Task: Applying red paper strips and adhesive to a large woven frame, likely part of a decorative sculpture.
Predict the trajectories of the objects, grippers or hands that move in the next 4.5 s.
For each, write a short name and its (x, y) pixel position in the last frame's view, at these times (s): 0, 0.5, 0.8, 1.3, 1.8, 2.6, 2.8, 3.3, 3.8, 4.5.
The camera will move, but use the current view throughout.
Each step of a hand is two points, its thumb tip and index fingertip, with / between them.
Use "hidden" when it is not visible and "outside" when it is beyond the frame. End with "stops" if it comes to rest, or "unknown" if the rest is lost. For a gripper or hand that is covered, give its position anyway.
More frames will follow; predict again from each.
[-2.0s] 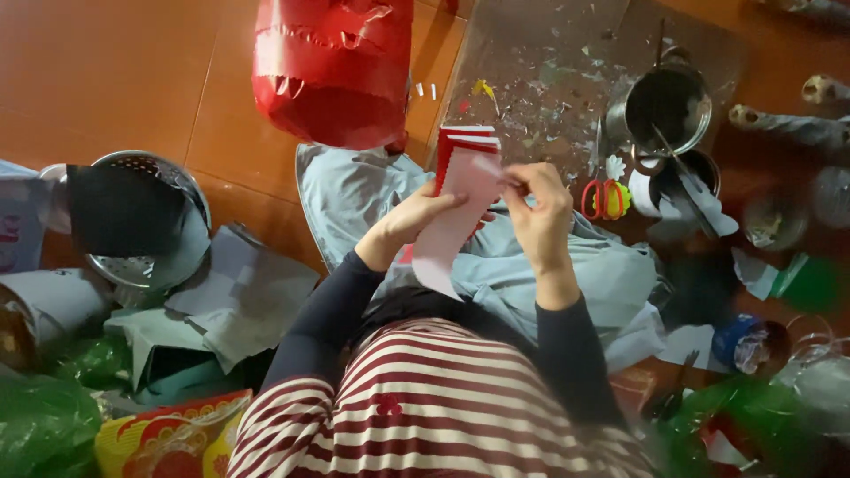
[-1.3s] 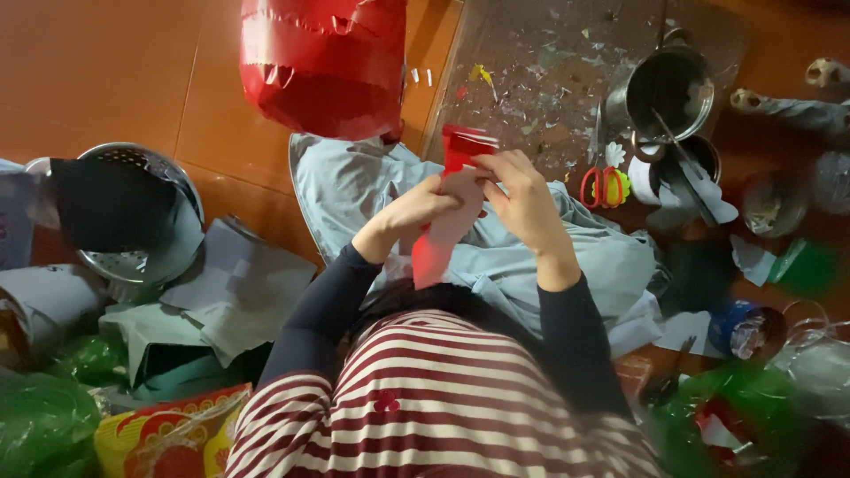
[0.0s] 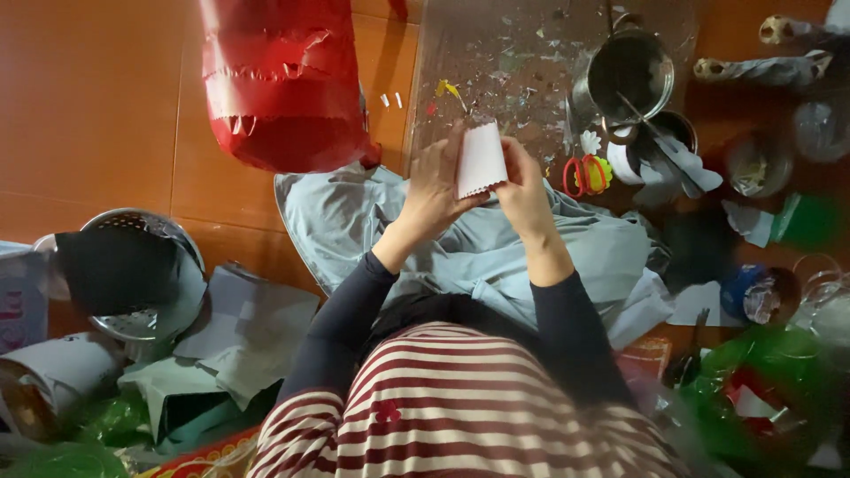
stack of red and white paper strips: (479, 161) (476, 171) (501, 146) (514, 141) (531, 140) stops
thin glue applicator stick: (641, 117) (641, 117) (641, 117) (626, 103) (608, 119) (492, 143) (473, 144) (486, 207) (502, 234) (484, 122)
left hand: (490, 198)/(453, 124) (468, 216)/(459, 141) (454, 188)/(458, 173) (472, 158)/(471, 156) (461, 187)/(462, 179) (474, 186)/(475, 185) (470, 189)/(473, 186) (458, 188)/(466, 188) (457, 179)/(465, 177) (456, 180)/(468, 176)
right hand: (487, 163)/(482, 146) (494, 151)/(500, 128) (550, 102)/(559, 84) (626, 152)/(632, 131) (598, 158)/(588, 161) (511, 179)/(503, 157) (500, 187)/(491, 165) (511, 240)/(503, 224) (527, 269)/(520, 256) (496, 166)/(495, 138)

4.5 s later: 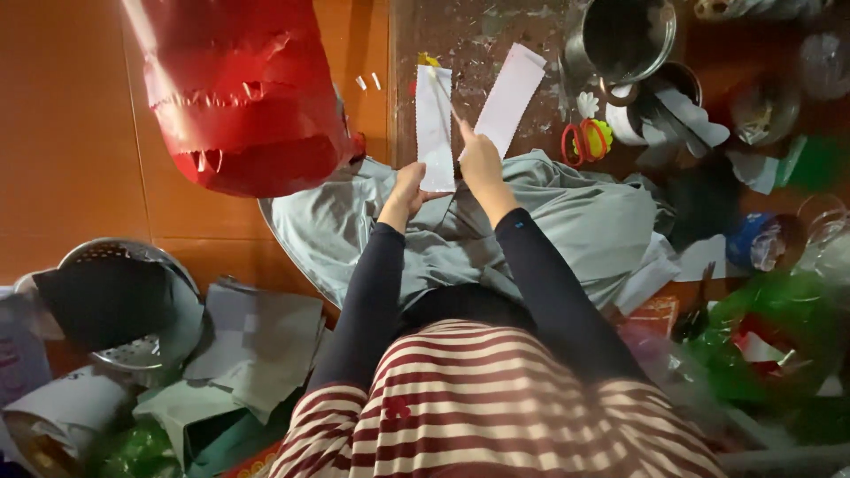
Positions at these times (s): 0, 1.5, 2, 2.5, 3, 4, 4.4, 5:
stack of red and white paper strips: (510, 100) (510, 100) (510, 100) (510, 100) (510, 100) (486, 84) (489, 124) (504, 125)
red paper strip with white back: (434, 129) (252, 35) outside outside outside hidden hidden hidden
thin glue applicator stick: (449, 102) hidden hidden hidden (618, 73) (618, 73) (618, 73) (610, 75)
left hand: (427, 165)/(440, 160) (111, 42)/(124, 32) outside outside outside (118, 128)/(151, 140) (374, 203)/(388, 206) (418, 167)/(430, 163)
right hand: (465, 148)/(461, 118) (400, 5)/outside outside outside outside (445, 126)/(457, 111) (481, 155)/(482, 153) (578, 100)/(583, 98)

